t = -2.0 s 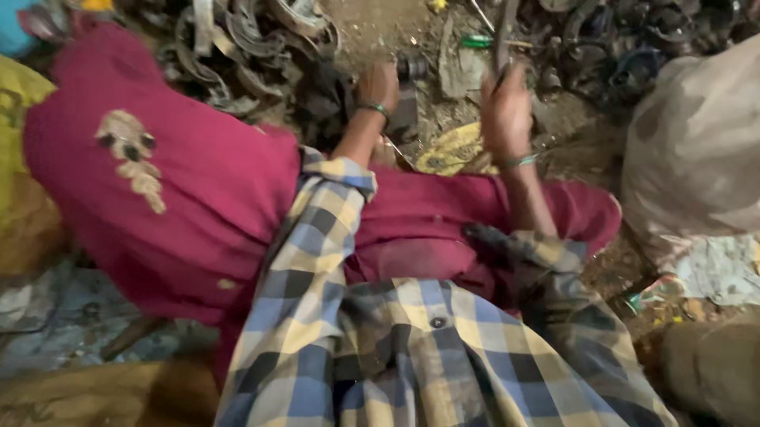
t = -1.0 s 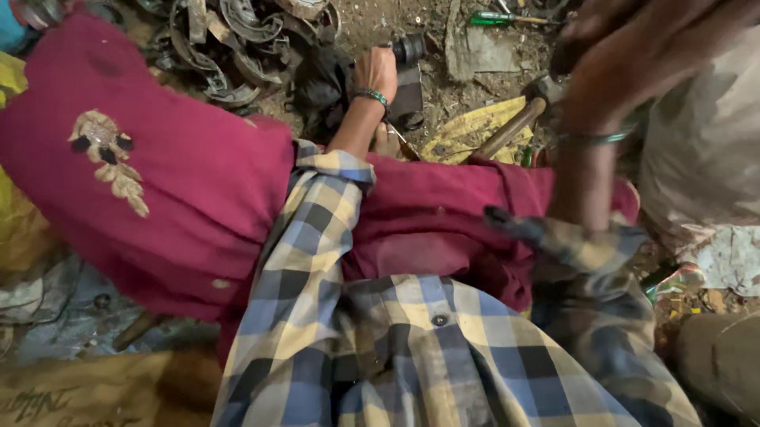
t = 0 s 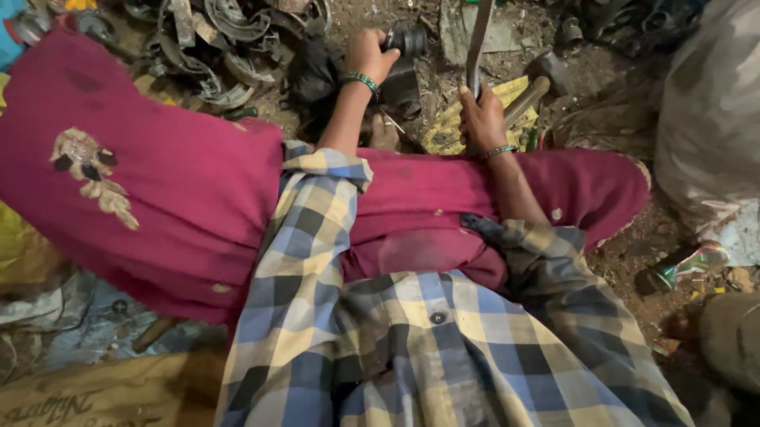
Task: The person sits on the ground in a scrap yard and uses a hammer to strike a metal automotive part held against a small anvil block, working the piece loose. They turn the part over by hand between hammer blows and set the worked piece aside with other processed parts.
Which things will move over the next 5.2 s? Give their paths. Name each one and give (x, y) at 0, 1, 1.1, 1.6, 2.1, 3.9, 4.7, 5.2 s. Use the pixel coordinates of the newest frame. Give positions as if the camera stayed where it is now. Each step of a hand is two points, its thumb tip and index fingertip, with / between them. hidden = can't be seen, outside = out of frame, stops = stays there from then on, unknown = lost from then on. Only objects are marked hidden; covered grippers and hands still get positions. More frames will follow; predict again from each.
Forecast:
long curved metal blade: (480, 33) (454, 34) (449, 35) outside (424, 8) hidden hidden hidden
right hand: (457, 79)/(463, 90) (444, 84)/(457, 89) (442, 85)/(457, 80) (468, 49)/(474, 47) (426, 80)/(445, 74) unknown

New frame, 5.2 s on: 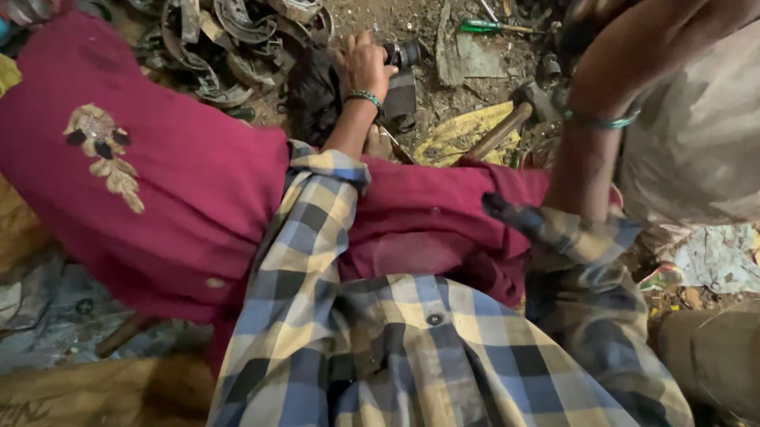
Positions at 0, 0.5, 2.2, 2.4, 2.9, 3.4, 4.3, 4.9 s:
black rubber pipe with metal flange: (400, 55) (400, 51) (397, 55) (397, 54) (399, 46) (401, 40) (440, 108) (444, 107)
long curved metal blade: hidden (462, 40) hidden hidden (458, 40) (438, 71) (452, 58) (452, 58)
left hand: (403, 60)/(389, 52) (409, 41)/(386, 47) (403, 57)/(387, 43) (400, 59)/(386, 47) (407, 26)/(388, 47) (399, 4)/(420, 21) (448, 90)/(438, 93) (452, 92)/(451, 82)
right hand: outside (444, 82)/(457, 86) (524, 23)/(522, 10) (639, 4)/outside (445, 89)/(454, 100) (432, 122)/(445, 125) (439, 109)/(425, 114) (425, 124)/(431, 115)

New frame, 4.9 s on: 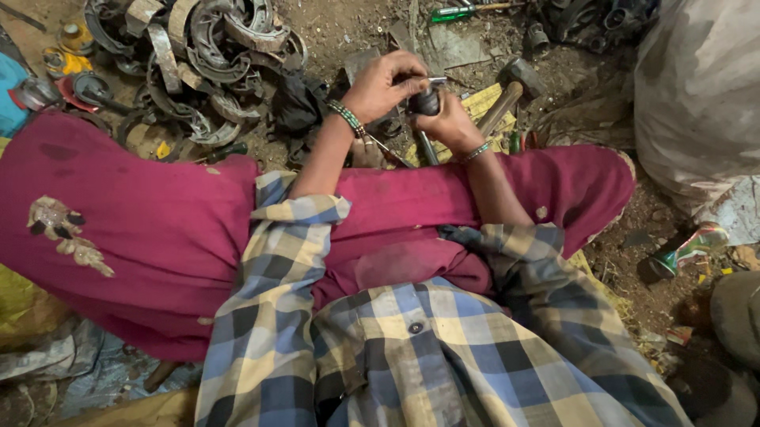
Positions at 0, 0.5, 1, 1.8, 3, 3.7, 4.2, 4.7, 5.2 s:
black rubber pipe with metal flange: (424, 100) (414, 113) (418, 115) (411, 115) (414, 113) (404, 147) (403, 142) (405, 134) (445, 111)
left hand: (428, 83)/(425, 73) (433, 95)/(405, 92) (434, 90)/(407, 97) (429, 84)/(399, 99) (435, 87)/(405, 96) (436, 132)/(400, 117) (432, 132)/(397, 110) (434, 130)/(404, 103) (448, 148)/(448, 62)
right hand: (409, 120)/(414, 109) (405, 135)/(413, 122) (399, 133)/(417, 111) (395, 132)/(414, 102) (398, 130)/(406, 118) (403, 164)/(399, 161) (394, 153)/(392, 151) (393, 145)/(399, 139) (416, 126)/(433, 89)

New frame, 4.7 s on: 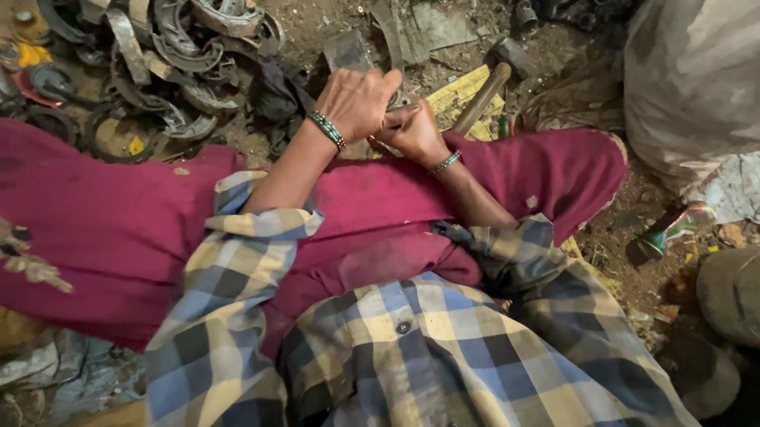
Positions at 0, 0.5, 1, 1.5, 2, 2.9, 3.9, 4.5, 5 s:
black rubber pipe with metal flange: (389, 119) (429, 95) (430, 96) (427, 90) (399, 80) (409, 62) (402, 51) (350, 47) (353, 42)
left hand: (419, 115)/(387, 87) (434, 134)/(430, 41) (434, 127)/(432, 64) (427, 99)/(420, 56) (406, 91)/(399, 30) (393, 89)/(400, 21) (394, 56)/(385, 18) (359, 45)/(337, 14) (357, 41)/(334, 11)
right hand: (378, 130)/(383, 125) (400, 111)/(416, 71) (398, 108)/(415, 74) (406, 95)/(411, 70) (387, 106)/(403, 71) (416, 75)/(416, 49) (405, 77)/(428, 28) (462, 90)/(503, 98) (462, 62)/(469, 74)

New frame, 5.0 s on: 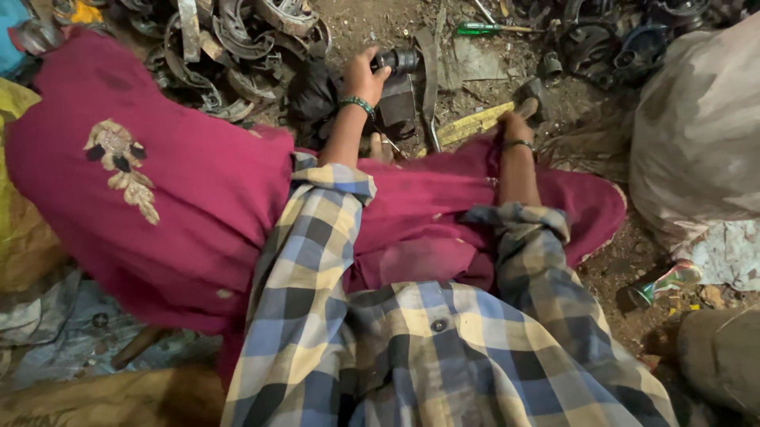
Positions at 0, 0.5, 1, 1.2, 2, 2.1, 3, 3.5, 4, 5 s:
black rubber pipe with metal flange: (395, 61) (399, 63) (405, 65) (407, 65) (409, 63) (408, 63) (389, 57) (402, 41) (403, 65) (406, 117)
wooden-handled hammer: (525, 109) (540, 97) (527, 67) (509, 60) (496, 36) (553, 36) (459, 61) (473, 91) (476, 102) (476, 102)
left hand: (400, 60)/(383, 29) (398, 56)/(386, 49) (406, 67)/(398, 34) (406, 72)/(403, 33) (413, 71)/(404, 37) (417, 70)/(404, 34) (407, 61)/(387, 22) (408, 6)/(405, 10) (409, 22)/(407, 32) (428, 109)/(410, 100)
right hand: (493, 97)/(497, 110) (510, 80)/(512, 83) (477, 76)/(513, 62) (464, 81)/(484, 79) (464, 74)/(485, 57) (495, 56)/(523, 34) (441, 71)/(456, 78) (454, 88)/(467, 106) (437, 62)/(444, 51) (378, 146)/(377, 139)

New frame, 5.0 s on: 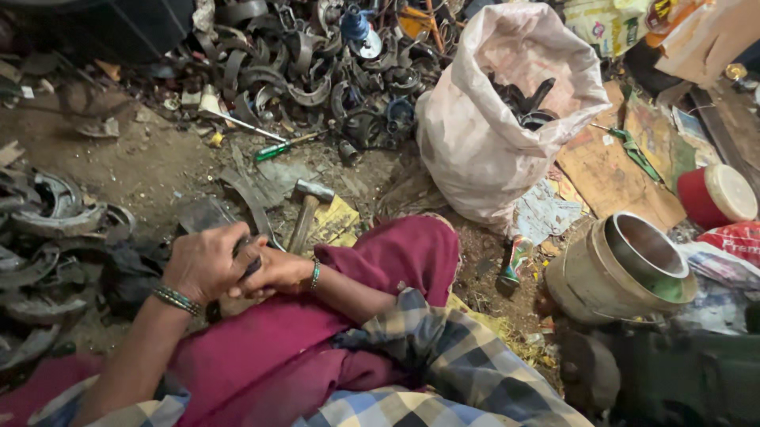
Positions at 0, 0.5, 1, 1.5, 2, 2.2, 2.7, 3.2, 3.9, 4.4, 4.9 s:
black rubber pipe with metal flange: (247, 257) (248, 256) (242, 255) (237, 252) (235, 252) (240, 252) (254, 250) (251, 250) (308, 137) (311, 135) (314, 134)
left hand: (261, 242)/(244, 241) (256, 239)/(243, 246) (248, 234)/(235, 233) (242, 233)/(229, 233) (240, 235)/(227, 237) (247, 240)/(230, 237) (259, 232)/(247, 241) (258, 230)/(249, 236) (277, 218)/(266, 198) (224, 207)/(214, 187) (237, 190)/(229, 168)
right hand: (234, 295)/(231, 289) (236, 287)/(236, 282) (227, 286)/(232, 290) (222, 284)/(226, 287) (219, 280)/(225, 277) (231, 285)/(229, 279) (234, 277)/(238, 270) (231, 271)/(237, 270) (293, 140)/(298, 116) unknown

